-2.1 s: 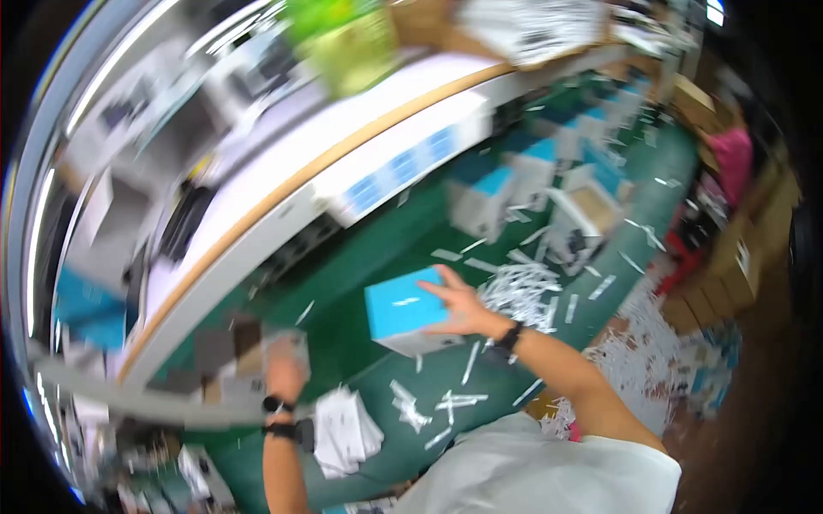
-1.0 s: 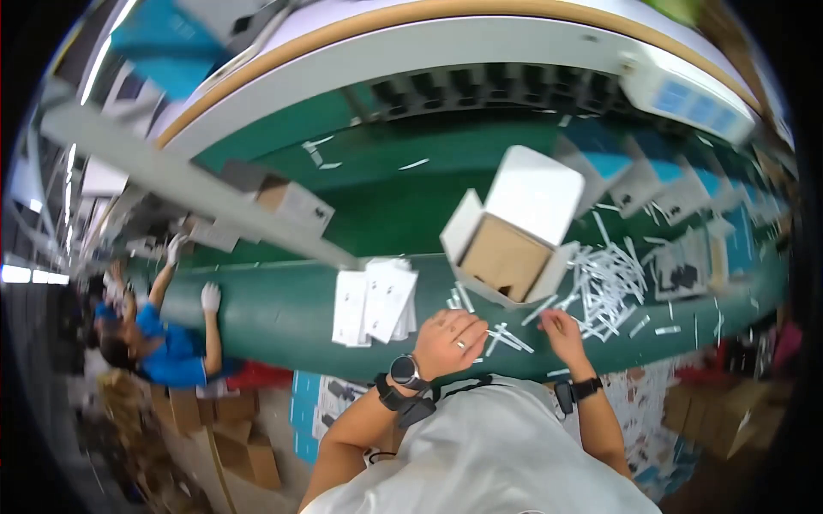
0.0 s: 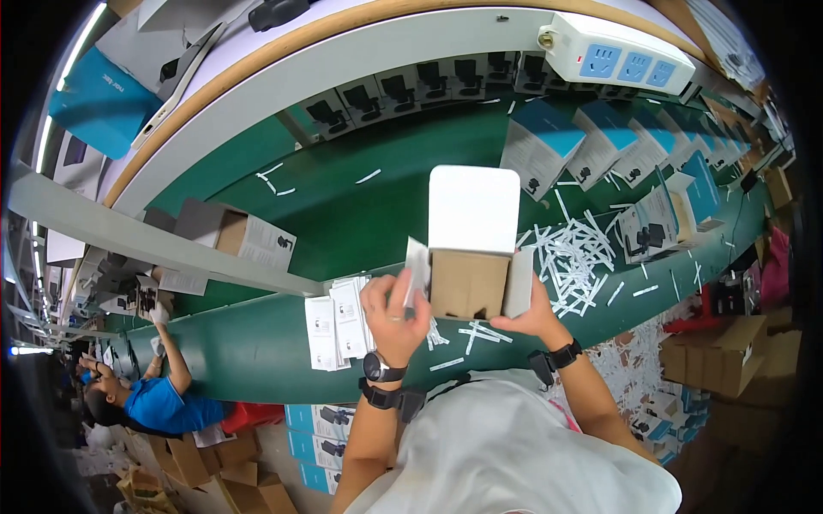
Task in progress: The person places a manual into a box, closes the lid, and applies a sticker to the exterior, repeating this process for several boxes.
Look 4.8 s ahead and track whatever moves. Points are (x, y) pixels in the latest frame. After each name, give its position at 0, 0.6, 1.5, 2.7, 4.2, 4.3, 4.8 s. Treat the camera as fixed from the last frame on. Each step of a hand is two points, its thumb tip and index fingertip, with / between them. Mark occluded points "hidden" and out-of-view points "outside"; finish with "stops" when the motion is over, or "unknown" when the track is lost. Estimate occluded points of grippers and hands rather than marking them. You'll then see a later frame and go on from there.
blue and white product box: (471, 276) (467, 287) (465, 284) (455, 295) (445, 290) stops
small yellow tool: hidden hidden (469, 276) (477, 310) hidden hidden (507, 333)
left hand: (417, 293)/(402, 273) (455, 313)/(429, 278) (485, 331)/(488, 308) (457, 340)/(462, 317) (423, 332)/(425, 307) (424, 330)/(427, 306) (430, 331)/(426, 298)
right hand: (492, 318)/(516, 247) (508, 331)/(495, 303) (456, 273)/(467, 268) (463, 327)/(470, 311) (488, 330)/(484, 313) (492, 332)/(487, 312) (493, 336)/(495, 310)

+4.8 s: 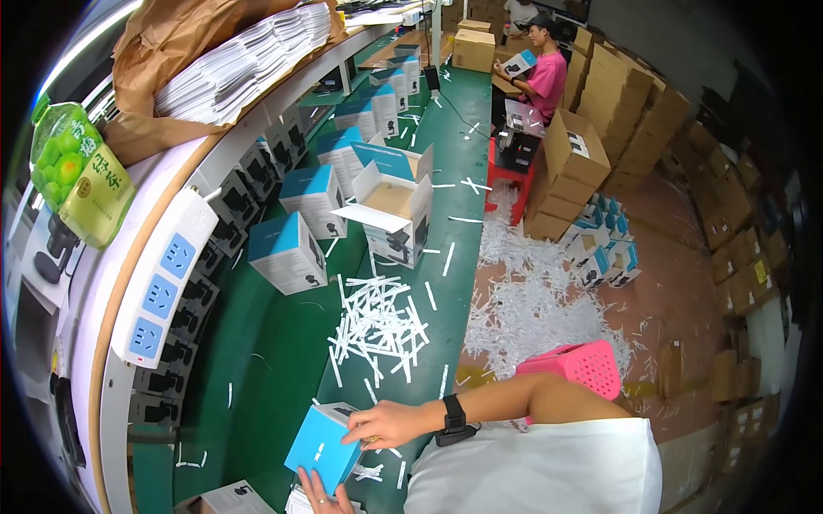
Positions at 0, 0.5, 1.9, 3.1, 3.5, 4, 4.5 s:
blue and white product box: (327, 446) (330, 447) (321, 446) (323, 443) (322, 439) (318, 445) (270, 378)
left hand: (340, 485)/(313, 472) (343, 486)/(315, 471) (348, 474)/(312, 445) (364, 449)/(328, 427) (349, 464)/(289, 444) (332, 486)/(296, 463) (225, 481)/(198, 474)
right hand: (368, 451)/(343, 441) (370, 457)/(350, 449) (356, 447)/(333, 438) (357, 444)/(346, 432) (362, 448)/(330, 432) (349, 462)/(321, 441) (273, 402)/(251, 366)

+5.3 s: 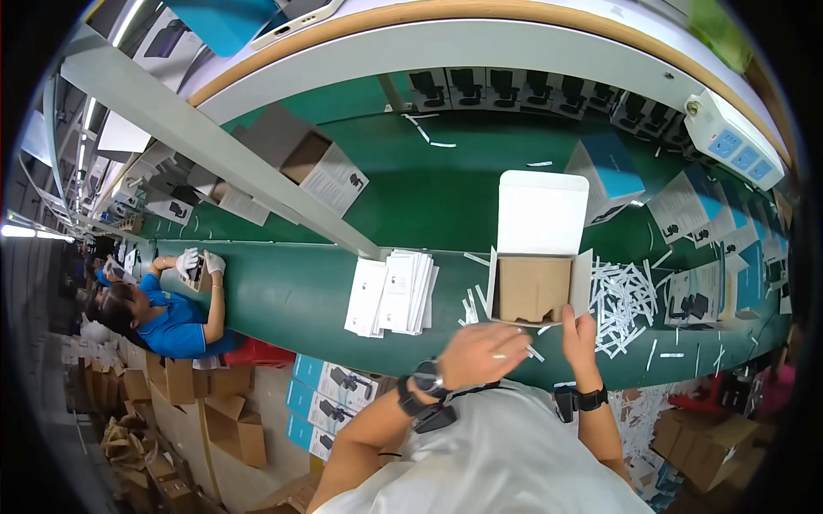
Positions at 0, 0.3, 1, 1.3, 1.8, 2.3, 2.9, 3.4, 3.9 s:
blue and white product box: (538, 280) (526, 281) (526, 281) (521, 279) (518, 285) (521, 281) (519, 272) (520, 275) (515, 291)
white paper manual: (366, 297) (366, 286) (482, 278) hidden hidden hidden hidden hidden hidden
small yellow tool: hidden hidden hidden hidden (583, 296) hidden hidden (604, 243) (532, 303)
left hand: (517, 351)/(521, 344) (375, 302)/(354, 288) (473, 300)/(472, 281) (477, 300)/(456, 264) (516, 333)/(535, 302) (518, 337)/(526, 313) (514, 334)/(519, 319) (526, 333)/(538, 295) (501, 326)/(503, 316)
right hand: (563, 308)/(564, 302) (561, 329)/(564, 311) (549, 347)/(547, 340) (565, 330)/(573, 303) (576, 287)/(582, 286) (509, 267)/(519, 265) (484, 263)/(501, 256) (641, 199)/(586, 213) (515, 307)/(529, 299)

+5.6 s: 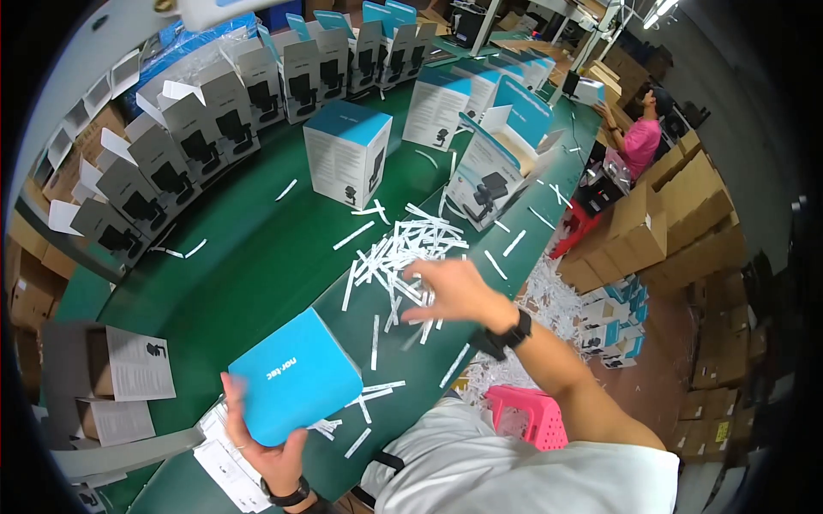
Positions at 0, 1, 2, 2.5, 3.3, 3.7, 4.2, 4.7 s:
blue and white product box: (296, 377) (318, 337) (333, 350) (276, 237) (237, 192) stops
blue and white product box: (116, 362) (116, 362) (116, 362) (116, 362) (145, 345) (279, 348) (289, 356) (289, 356)
white paper manual: hidden hidden hidden hidden hidden (224, 500) (223, 473) (199, 480)
small yellow tool: hidden hidden hidden hidden (768, 326) (370, 357) (405, 386) (428, 404)
left hand: (286, 423)/(245, 408) (334, 415)/(294, 366) (295, 429)/(256, 364) (255, 289)/(217, 244) (154, 361)/(130, 341) (319, 392)/(314, 384) (250, 465)/(227, 471) (212, 484)/(203, 480)
right hand: (399, 321)/(392, 282) (345, 404)/(325, 400) (323, 405)/(286, 359) (378, 250)/(370, 251) unknown

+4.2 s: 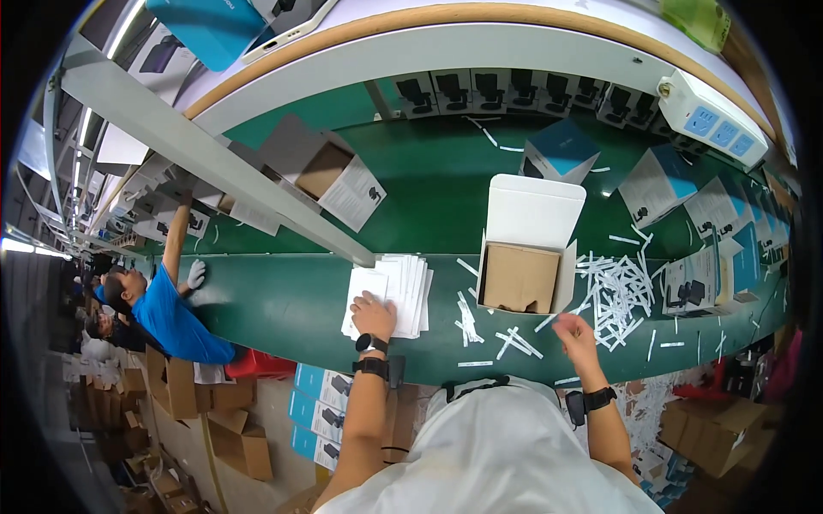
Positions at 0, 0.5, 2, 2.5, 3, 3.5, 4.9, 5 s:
small yellow tool: (548, 356) (535, 383) (574, 281) (588, 259) (604, 230) hidden hidden (568, 265)
left hand: (384, 305)/(362, 295) (354, 292)/(349, 284) (521, 324)/(532, 284) (517, 327)/(524, 307) (525, 318)/(528, 286) (515, 328)/(520, 305) (498, 314)/(498, 293) (498, 313)/(498, 292)
right hand: (555, 328)/(560, 315) (532, 362)/(523, 364) (568, 273)/(573, 274) (491, 257)/(501, 254) (562, 220)/(582, 208) (470, 273)/(480, 264) (539, 284)/(537, 276) (551, 273)/(547, 261)

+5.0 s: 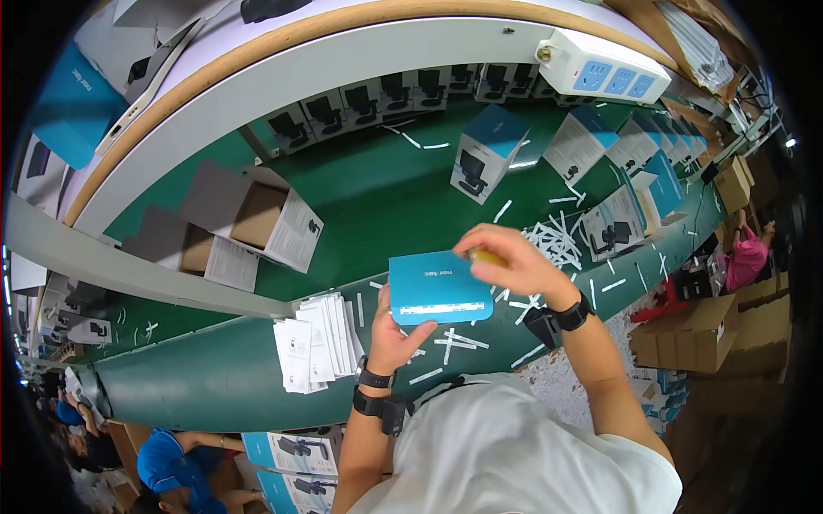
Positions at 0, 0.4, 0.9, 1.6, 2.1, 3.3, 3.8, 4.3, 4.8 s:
blue and white product box: (438, 288) (429, 289) (421, 291) (407, 291) (405, 292) (462, 172) (453, 166) stops
blue and white product box: (270, 218) (270, 218) (270, 218) (270, 218) (270, 218) (270, 218) (296, 230) (404, 289) (425, 305)
small yellow tool: (487, 257) (462, 282) (431, 311) hidden hidden (456, 376) (467, 363) (480, 348) (494, 330)
left hand: (434, 324)/(427, 303) (429, 326)/(422, 306) (418, 328)/(412, 309) (397, 337)/(388, 308) (415, 330)/(410, 294) (413, 168)/(393, 151) (282, 250)/(275, 235) (421, 338)/(422, 328) (294, 361)/(280, 350)
right hand: (473, 270)/(465, 260) (432, 320)/(419, 309) (428, 325)/(418, 316) (446, 323)/(443, 307) (441, 330)/(435, 317) (454, 366)/(441, 363) (445, 352)/(437, 349) (448, 302)/(451, 282) (472, 334)/(475, 306)

